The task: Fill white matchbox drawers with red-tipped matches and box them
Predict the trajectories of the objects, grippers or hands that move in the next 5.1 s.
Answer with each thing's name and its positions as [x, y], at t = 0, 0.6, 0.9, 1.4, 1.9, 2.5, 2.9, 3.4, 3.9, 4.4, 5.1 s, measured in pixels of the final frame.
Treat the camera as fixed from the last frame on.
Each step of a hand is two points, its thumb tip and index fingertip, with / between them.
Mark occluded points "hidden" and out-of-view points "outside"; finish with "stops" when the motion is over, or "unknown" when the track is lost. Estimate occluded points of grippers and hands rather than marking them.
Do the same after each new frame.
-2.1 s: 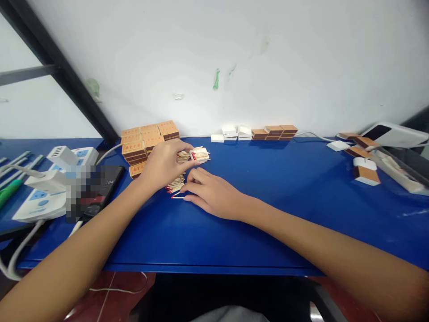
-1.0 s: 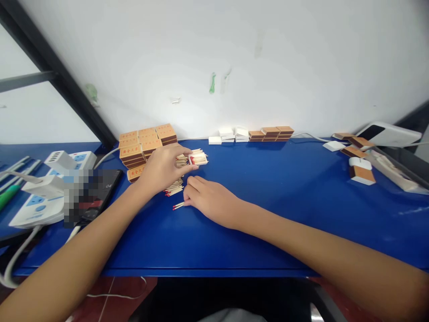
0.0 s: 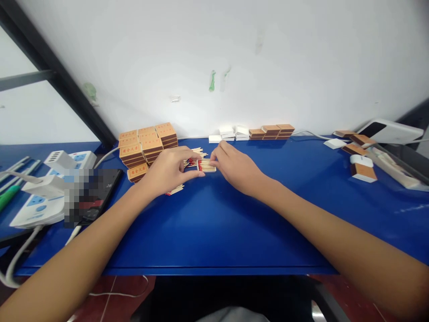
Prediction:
white matchbox drawer full of matches: [206, 165] [198, 155] [198, 155] [198, 156] [198, 159] [203, 162] [198, 153] [198, 154] [199, 161] [206, 164] [207, 164]
small bunch of red-tipped matches: hidden hidden [175, 194] [176, 195] [186, 192] [203, 163] hidden hidden hidden hidden hidden
small bunch of red-tipped matches: hidden hidden hidden hidden hidden hidden hidden [184, 195] [202, 165] [206, 163] hidden
left hand: [206, 174]/[202, 161] [198, 161]/[194, 153] [198, 161]/[193, 154] [200, 162]/[194, 153] [196, 164]/[193, 156] [204, 171]/[200, 158] [195, 160]/[193, 152] [197, 160]/[193, 152] [199, 168]/[194, 158] [207, 172]/[201, 160] [207, 173]/[201, 161]
right hand: [210, 161]/[212, 162] [187, 193]/[184, 191] [187, 194]/[182, 193] [185, 197]/[182, 196] [193, 187]/[196, 189] [210, 163]/[210, 165] [193, 185]/[186, 186] [188, 191]/[190, 191] [208, 164]/[209, 166] [212, 159]/[210, 162] [214, 160]/[217, 164]

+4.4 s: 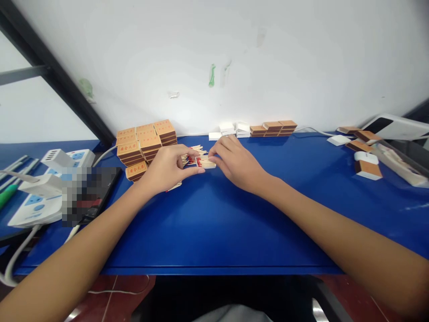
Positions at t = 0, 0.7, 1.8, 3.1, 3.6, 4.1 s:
white matchbox drawer full of matches: [206, 162] [206, 162] [198, 153] [198, 154] [198, 153] [199, 158]
small bunch of red-tipped matches: hidden hidden hidden [177, 200] [178, 200] [193, 183]
red-tipped match: hidden hidden hidden hidden [178, 204] [176, 196]
left hand: [206, 171]/[200, 159] [206, 171]/[200, 159] [199, 159]/[193, 152] [198, 160]/[193, 152] [199, 161]/[194, 152] [199, 164]/[195, 155]
right hand: [211, 157]/[210, 160] [214, 158]/[216, 162] [183, 195]/[180, 191] [184, 195]/[186, 197] [182, 201]/[182, 197] [195, 182]/[200, 182]

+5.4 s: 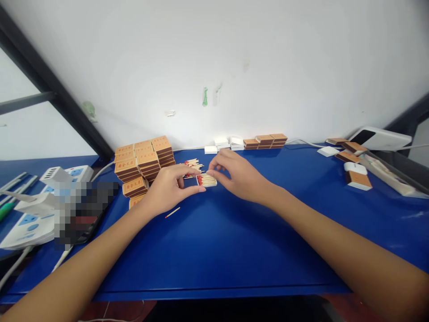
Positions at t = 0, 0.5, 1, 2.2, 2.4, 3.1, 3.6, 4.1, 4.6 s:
white matchbox drawer full of matches: [207, 181] [207, 180] [207, 180] [207, 180] [208, 180] [201, 172] stops
orange matchbox sleeve: [264, 138] [264, 138] [264, 138] [263, 138] [265, 139] [216, 176] [217, 174] [215, 172] [217, 168]
left hand: [206, 190]/[202, 178] [206, 189]/[201, 175] [205, 189]/[201, 176] [205, 189]/[201, 177] [206, 189]/[202, 177] [202, 181]/[194, 171] [199, 181]/[193, 172] [200, 182]/[194, 171] [198, 178]/[202, 168]
right hand: [210, 172]/[212, 175] [206, 175]/[207, 178] [206, 176]/[208, 179] [258, 139]/[268, 140] [257, 139]/[268, 141] [223, 183]/[220, 167] [223, 183]/[225, 172] [222, 181]/[223, 169] [224, 178]/[224, 166]

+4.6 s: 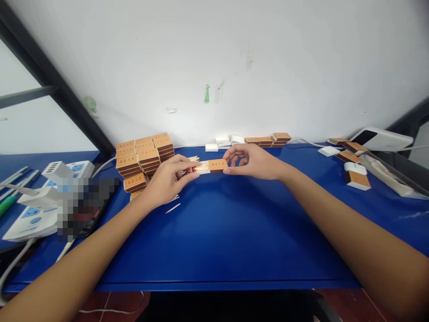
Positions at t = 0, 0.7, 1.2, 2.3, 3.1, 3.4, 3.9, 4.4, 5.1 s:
orange matchbox sleeve: [218, 165] [215, 163] [205, 174] [137, 155] [131, 180] [133, 179] [127, 180] stops
white matchbox drawer: [211, 148] [211, 148] [211, 148] [211, 148] [211, 148] [211, 148] [211, 148] [209, 147] [185, 149]
left hand: [198, 174]/[203, 164] [199, 174]/[199, 160] [207, 190]/[203, 164] [138, 163]/[128, 149] [130, 187]/[122, 177] [131, 187]/[120, 185] [193, 167]/[191, 169] [191, 168]/[191, 165] [184, 159]/[178, 150]
right hand: [225, 175]/[225, 163] [222, 172]/[223, 159] [213, 182]/[210, 168] [218, 168]/[219, 170] [218, 170]/[221, 174] [218, 170]/[221, 174] [231, 156]/[230, 157] [211, 150]/[211, 151] [177, 212]/[176, 197]

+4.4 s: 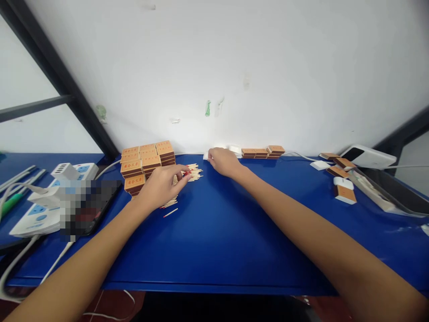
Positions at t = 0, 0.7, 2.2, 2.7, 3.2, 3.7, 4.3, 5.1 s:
white matchbox drawer: [208, 156] [186, 158] [190, 169] [196, 177] [187, 162] [188, 164] [190, 170] [192, 174]
red-tipped match: [170, 213] [170, 213] [185, 194] [197, 177] hidden hidden hidden hidden
small bunch of red-tipped matches: hidden hidden hidden hidden hidden [165, 213] [178, 208] [193, 177]
left hand: [190, 176]/[190, 173] [185, 167]/[179, 159] [189, 175]/[185, 165] [197, 186]/[195, 172] [187, 169]/[182, 160] [188, 170]/[182, 160] [188, 176]/[184, 165] [192, 182]/[188, 171]
right hand: [210, 158]/[210, 159] [175, 216]/[175, 202] [188, 192]/[192, 192] [201, 177]/[202, 179] [176, 207]/[175, 204] [171, 211]/[173, 211] [183, 206]/[186, 206] [200, 178]/[200, 179]

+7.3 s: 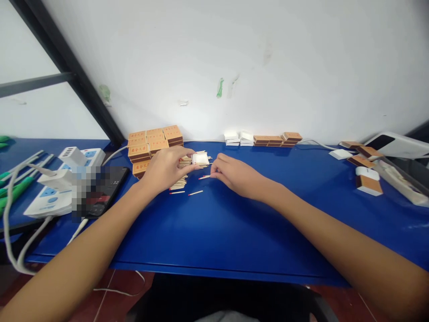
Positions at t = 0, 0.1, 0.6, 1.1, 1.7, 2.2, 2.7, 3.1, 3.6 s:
white matchbox drawer: [200, 159] [200, 160] [208, 167] [209, 167] [201, 153] [200, 153] [205, 162] [198, 151] [197, 149]
red-tipped match: [205, 177] [209, 169] [209, 169] [209, 169] hidden hidden hidden hidden hidden
red-tipped match: [196, 193] [196, 193] [196, 193] [196, 193] [185, 196] [180, 195] [205, 163] hidden hidden
left hand: [199, 166]/[195, 155] [199, 168]/[195, 157] [208, 175]/[204, 161] [209, 176]/[205, 161] [202, 160]/[193, 151] [200, 161]/[194, 152] [206, 170]/[200, 157] [197, 157]/[191, 148] [196, 157]/[189, 146]
right hand: [213, 173]/[215, 177] [217, 167]/[217, 169] [216, 166]/[215, 166] [215, 166]/[214, 168] [187, 193]/[191, 196] [182, 193]/[187, 195] [211, 159]/[211, 161] [188, 181]/[188, 183] [182, 192]/[180, 191]

